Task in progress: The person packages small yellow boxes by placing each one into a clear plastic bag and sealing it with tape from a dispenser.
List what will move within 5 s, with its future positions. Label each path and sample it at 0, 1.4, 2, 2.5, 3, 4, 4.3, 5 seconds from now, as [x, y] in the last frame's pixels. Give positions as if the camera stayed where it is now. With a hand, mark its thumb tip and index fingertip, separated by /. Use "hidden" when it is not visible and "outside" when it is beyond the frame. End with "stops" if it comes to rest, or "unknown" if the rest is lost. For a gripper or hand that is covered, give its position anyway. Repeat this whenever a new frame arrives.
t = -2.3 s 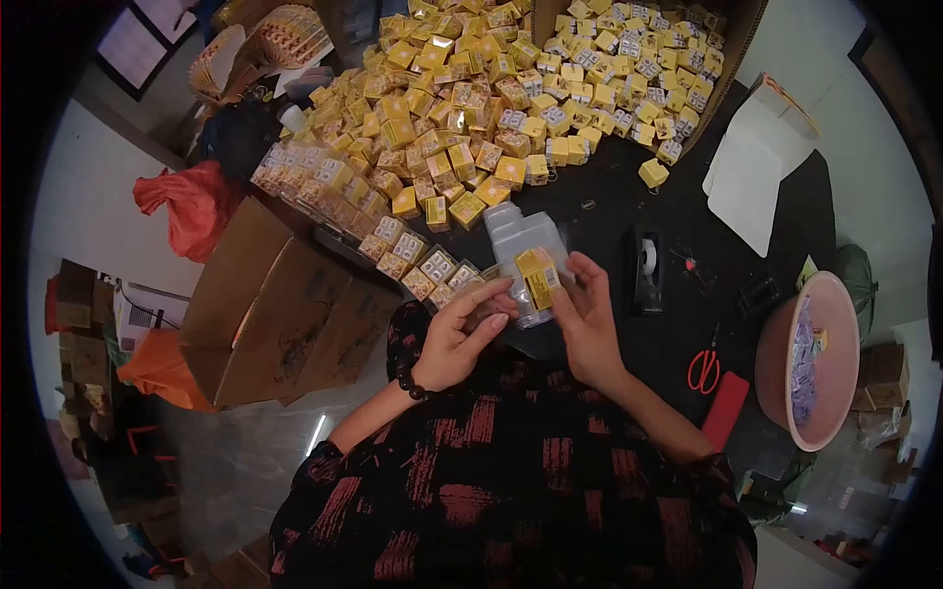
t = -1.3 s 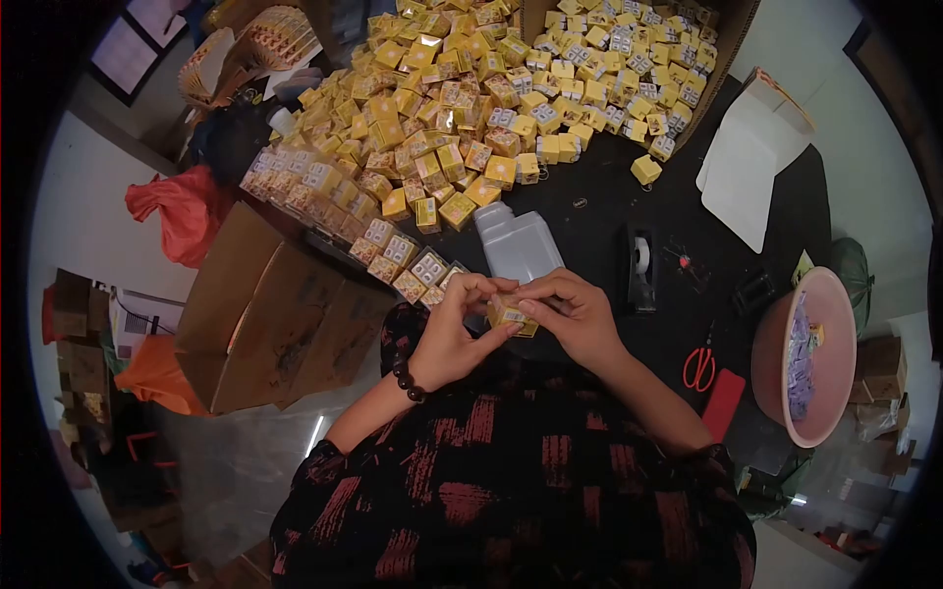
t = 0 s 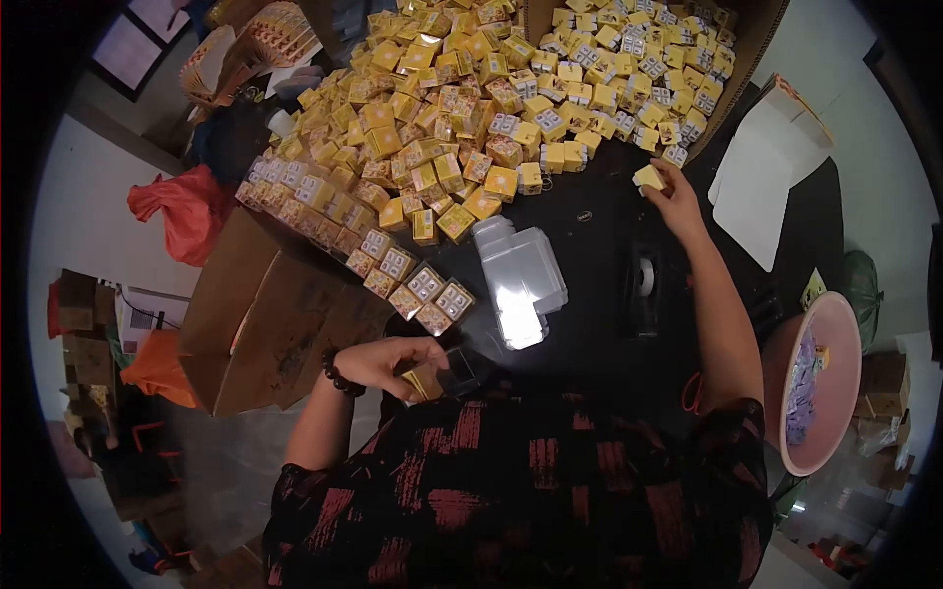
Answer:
clear plastic packaging box: [442, 375] [484, 380] [499, 377] [497, 394] [510, 394] [605, 357] [608, 356] [609, 348]
small yellow box: [421, 383] [485, 402] [497, 395] [498, 412] [507, 415] [594, 367] [596, 366] [599, 362]
yellow cube keychain: [648, 180] [440, 422] [469, 407] [464, 420] [492, 408] [625, 365] [631, 367] [635, 356]
left hand: [415, 403]/[444, 370] [475, 401]/[503, 336] [481, 362]/[521, 336] [484, 362]/[529, 346] [520, 410]/[536, 350] [627, 337]/[635, 324] [628, 340]/[635, 322] [619, 322]/[630, 312]
right hand: [644, 191]/[652, 161] [495, 403]/[493, 386] [527, 375]/[524, 364] [514, 399]/[506, 367] [525, 392]/[523, 375] [656, 322]/[653, 321] [647, 349]/[642, 351] [615, 363]/[624, 375]

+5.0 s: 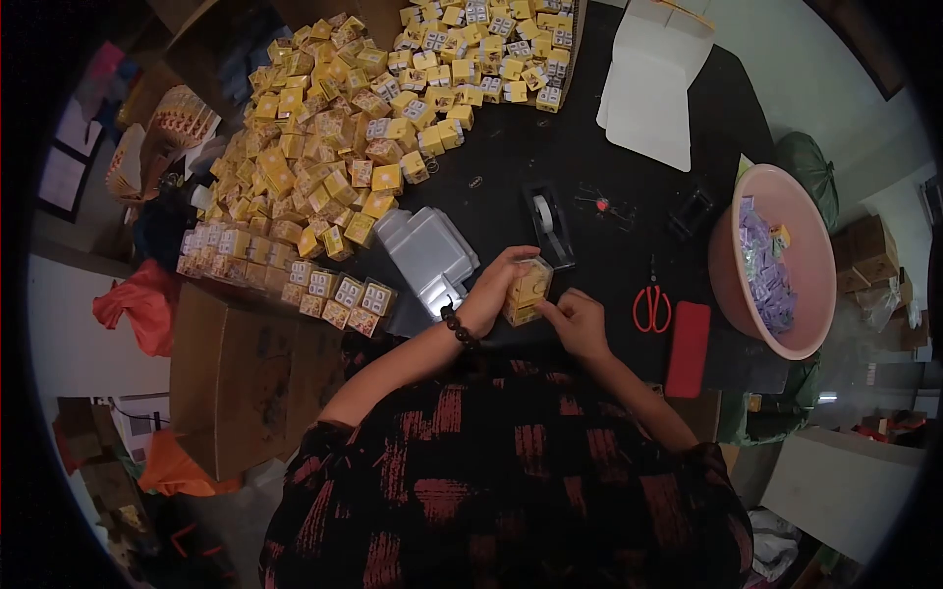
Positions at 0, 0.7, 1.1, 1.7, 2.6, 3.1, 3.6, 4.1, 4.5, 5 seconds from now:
clear plastic packaging box: [526, 292] [530, 293] [507, 293] hidden hidden hidden hidden hidden hidden hidden
yellow cube keychain: [529, 281] [531, 282] [502, 281] hidden hidden hidden hidden hidden hidden hidden
clear plastic packaging box: hidden hidden hidden [423, 258] [431, 246] [411, 312] [424, 349] [308, 270] [308, 284] [372, 275]
small yellow box: hidden hidden hidden hidden hidden hidden hidden [346, 310] [372, 309] [376, 262]
left hand: [523, 262]/[537, 251] [526, 260]/[544, 259] [466, 261]/[515, 272] [302, 268]/[278, 260] [420, 265]/[393, 234] [408, 320]/[403, 312] [405, 380]/[422, 367] [365, 338]/[291, 260] [373, 334]/[291, 270] [330, 327]/[329, 291]
right hand: [543, 306]/[558, 314] [571, 292]/[569, 303] [515, 327]/[522, 329] [441, 246]/[452, 229] [459, 242]/[455, 233] [445, 323]/[417, 307] [389, 193]/[386, 158] [378, 332]/[338, 297] [365, 324]/[354, 287] [381, 277]/[367, 233]

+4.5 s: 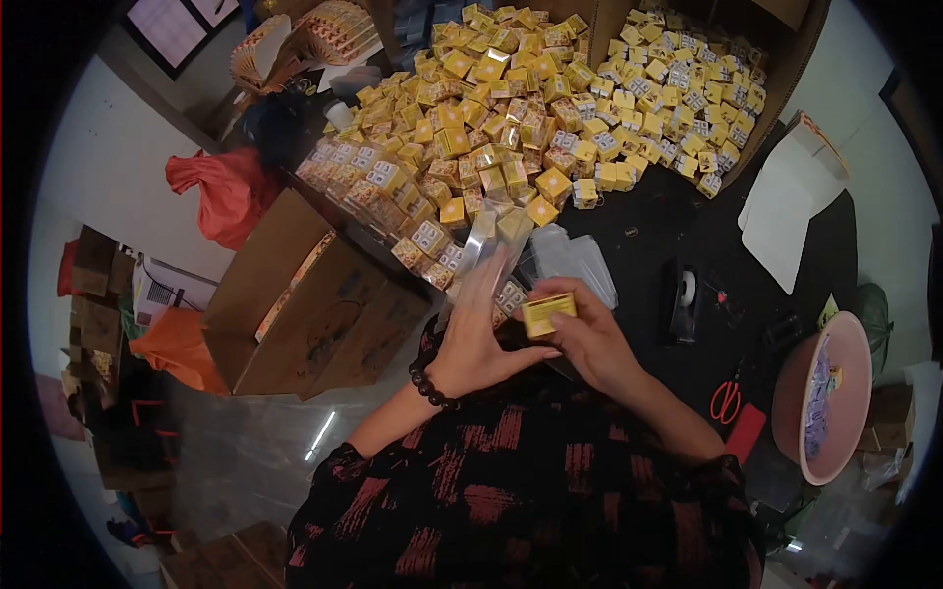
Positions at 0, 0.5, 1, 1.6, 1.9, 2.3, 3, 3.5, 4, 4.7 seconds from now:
clear plastic packaging box: [489, 262] [559, 284] [555, 278] [537, 315] [540, 317] [540, 309] [498, 351] [544, 319] [558, 321] [555, 335]
small yellow box: [550, 315] [576, 276] [564, 269] [541, 323] [546, 324] [544, 313] [473, 337] [531, 330] [540, 341] [539, 349]
yellow cube keychain: [585, 193] [585, 193] [585, 193] [585, 193] [585, 193] [585, 193] [588, 199] [617, 268] [561, 325] [562, 334]
left hand: [544, 339]/[500, 245] [515, 317]/[527, 282] [536, 332]/[554, 293] [536, 336]/[527, 290] [539, 335]/[527, 287] [540, 328]/[539, 272] [485, 350]/[488, 315] [548, 354]/[545, 287] [565, 357]/[556, 293] [566, 370]/[563, 299]
right hand: [542, 328]/[535, 286] [576, 292]/[575, 245] [573, 294]/[587, 254] [560, 320]/[560, 306] [559, 310]/[551, 296] [563, 302]/[554, 296] [593, 204]/[588, 177] [591, 289]/[618, 236] [604, 332]/[604, 303] [585, 374]/[591, 366]

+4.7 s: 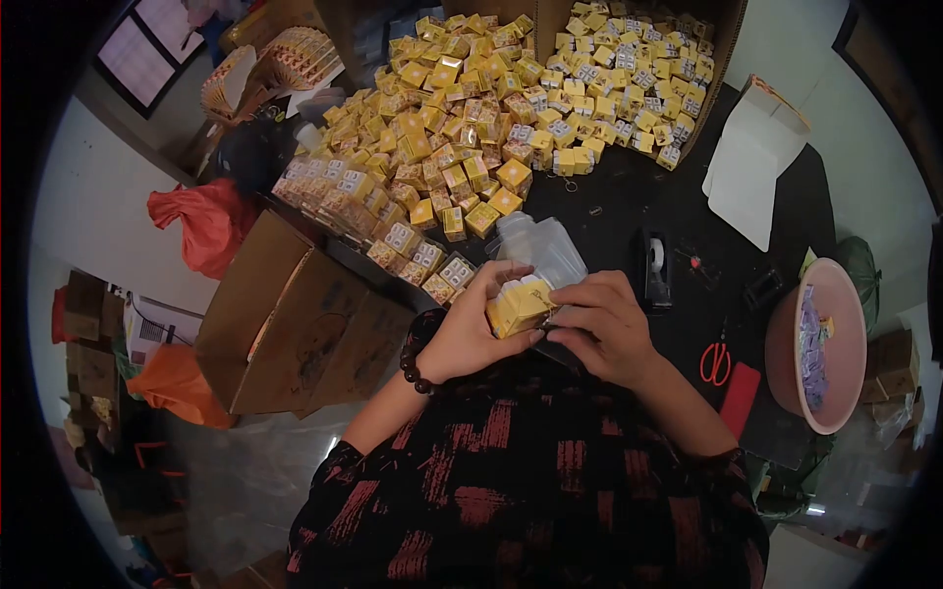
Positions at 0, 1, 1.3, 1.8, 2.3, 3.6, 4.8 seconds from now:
clear plastic packaging box: [523, 305] [541, 325] [544, 338] [572, 331] [602, 340] [628, 356] [634, 321]
small yellow box: [507, 317] [541, 350] [543, 360] [566, 354] [589, 360] [616, 374] [624, 333]
yellow cube keychain: [528, 300] [542, 316] [545, 327] [580, 316] [615, 326] [646, 344] [647, 313]
left hand: [537, 336]/[524, 267] [517, 299]/[555, 295] [532, 311]/[562, 305] [578, 352]/[591, 294] [603, 357]/[623, 315] [635, 373]/[651, 331] [650, 293]/[656, 298]
right hand: [554, 335]/[557, 324] [568, 332]/[567, 303] [557, 346]/[553, 322] [591, 322]/[589, 301] [629, 327]/[622, 316] [661, 343]/[654, 339] [671, 310]/[668, 313]

